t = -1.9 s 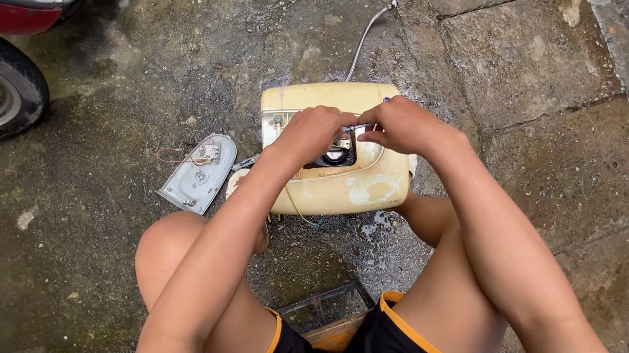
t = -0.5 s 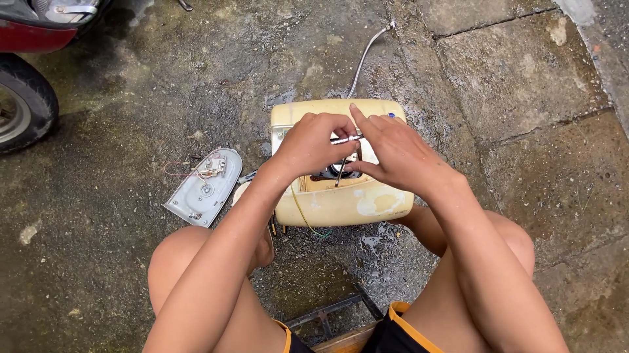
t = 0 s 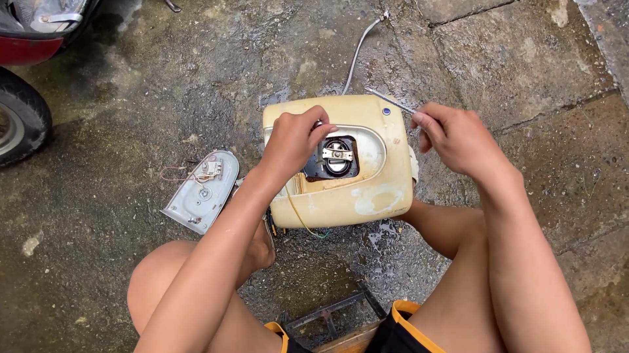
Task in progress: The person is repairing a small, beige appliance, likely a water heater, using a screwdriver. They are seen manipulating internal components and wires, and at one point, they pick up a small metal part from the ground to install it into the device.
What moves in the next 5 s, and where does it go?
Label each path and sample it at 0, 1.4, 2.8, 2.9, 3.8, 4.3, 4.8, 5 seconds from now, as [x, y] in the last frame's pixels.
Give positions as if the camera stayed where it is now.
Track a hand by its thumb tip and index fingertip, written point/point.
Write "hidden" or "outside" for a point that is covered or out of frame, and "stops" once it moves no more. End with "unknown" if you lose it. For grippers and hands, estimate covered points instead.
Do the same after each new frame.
long thin steel rod (screwdriver shaft): [395, 102] [339, 147] [362, 92] [375, 82] [403, 85] [383, 87] [358, 92] [365, 99]
tubular steel socket wrench: [318, 129] hidden [330, 111] [332, 96] [352, 134] stops
small open-end wrench: hidden [289, 177] [346, 142] [355, 142] hidden hidden hidden hidden
left hand: [333, 126]/[325, 127] [329, 160]/[322, 161] [332, 85]/[341, 73] [350, 96]/[333, 72] [351, 137]/[345, 141] [347, 137]/[343, 140] stops
right hand: [414, 114]/[413, 132] [352, 159]/[355, 152] [334, 138]/[341, 129] [343, 130]/[357, 120] [416, 98]/[408, 91] [387, 88]/[377, 95] [363, 100]/[351, 109] [364, 129]/[350, 115]

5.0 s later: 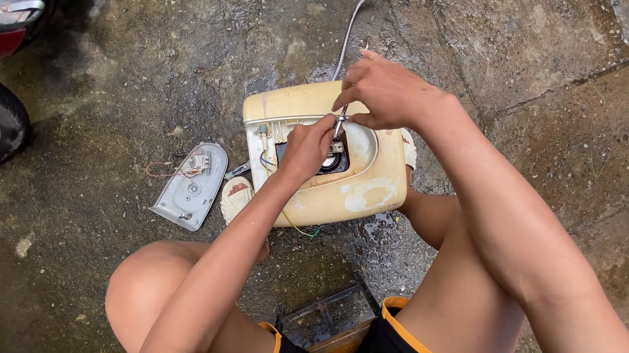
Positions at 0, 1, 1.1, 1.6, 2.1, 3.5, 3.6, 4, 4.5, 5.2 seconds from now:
long thin steel rod (screwdriver shaft): [352, 90] [342, 83] [337, 80] [330, 88] [339, 85] [368, 87] [379, 95] [377, 92] [346, 99] [360, 125]
tubular steel socket wrench: [338, 127] [333, 136] [332, 136] [333, 137] [333, 142] [337, 140] [339, 139] [341, 142] [333, 148] [336, 144]
left hand: [330, 132]/[332, 132] [330, 139]/[332, 133] [331, 138]/[330, 136] [329, 141]/[329, 138] [322, 156]/[321, 141] [324, 150]/[323, 151] [323, 151]/[324, 149] [323, 157]/[326, 146] stops
right hand: [352, 124]/[336, 108] [344, 123]/[334, 135] [339, 125]/[331, 134] [338, 127]/[337, 136] [341, 125]/[343, 133] [347, 123]/[349, 130] [351, 121]/[358, 131] [350, 126]/[356, 134] [344, 131]/[349, 145] [346, 139]/[352, 137]

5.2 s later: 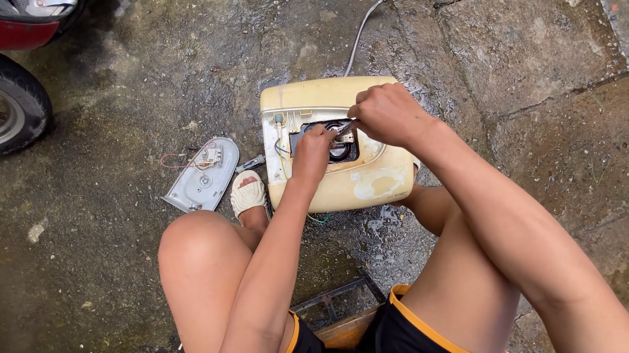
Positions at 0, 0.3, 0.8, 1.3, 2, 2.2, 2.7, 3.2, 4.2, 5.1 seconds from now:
long thin steel rod (screwdriver shaft): [369, 111] [372, 91] [358, 92] [355, 91] [357, 89] [356, 90] [355, 90] [368, 109] [388, 86] [397, 91]
right hand: [355, 124]/[361, 122] [352, 119]/[359, 125] [360, 109]/[363, 128] [358, 107]/[365, 127] [358, 110]/[366, 122] [358, 109]/[365, 123] [358, 114]/[366, 123] [356, 120]/[360, 114] stops

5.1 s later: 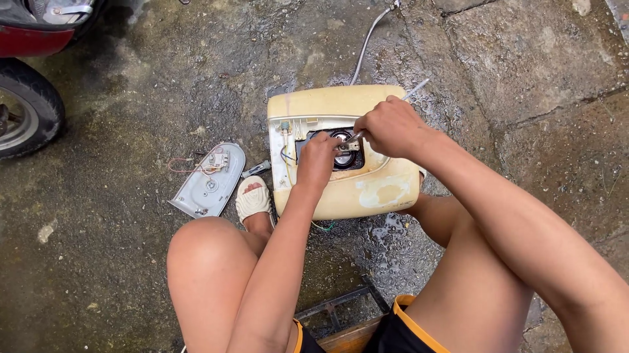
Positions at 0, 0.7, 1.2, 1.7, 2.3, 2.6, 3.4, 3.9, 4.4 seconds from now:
long thin steel rod (screwdriver shaft): [403, 100] [376, 85] [368, 92] [366, 85] [398, 101] [387, 89] [387, 94] [388, 91] [361, 89]

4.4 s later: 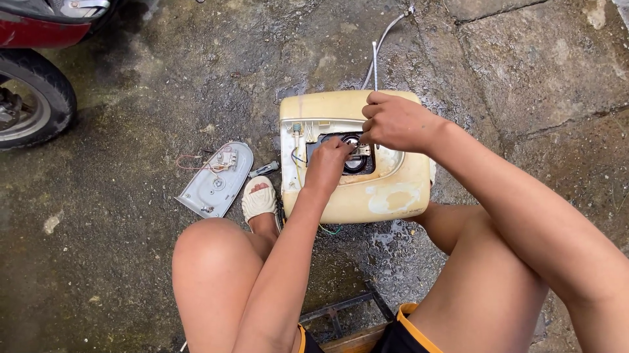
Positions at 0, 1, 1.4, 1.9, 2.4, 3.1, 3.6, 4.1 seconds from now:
long thin steel rod (screwdriver shaft): [376, 94] [403, 102] [374, 93] [402, 116] [389, 94] [398, 104] [386, 95] [371, 96]
right hand: [368, 132]/[382, 138] [379, 137]/[381, 142] [368, 135]/[379, 141] [374, 142]/[367, 139] [368, 136]/[368, 139] [377, 139]/[368, 140] [373, 136]/[371, 140] [366, 131]/[374, 143]

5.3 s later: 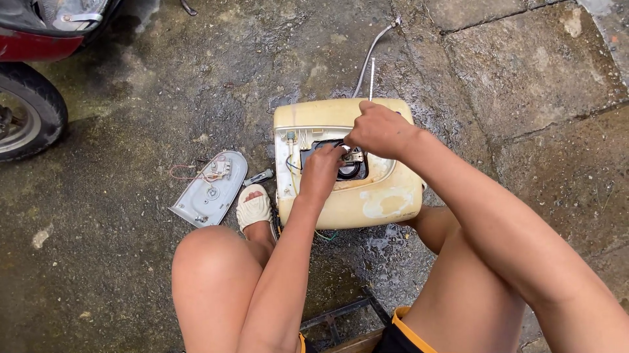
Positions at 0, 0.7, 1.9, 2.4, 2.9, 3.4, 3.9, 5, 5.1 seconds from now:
long thin steel rod (screwdriver shaft): [370, 104] [394, 131] [388, 115] [382, 109] [374, 108] [361, 110] [390, 117] [368, 108] [365, 108]

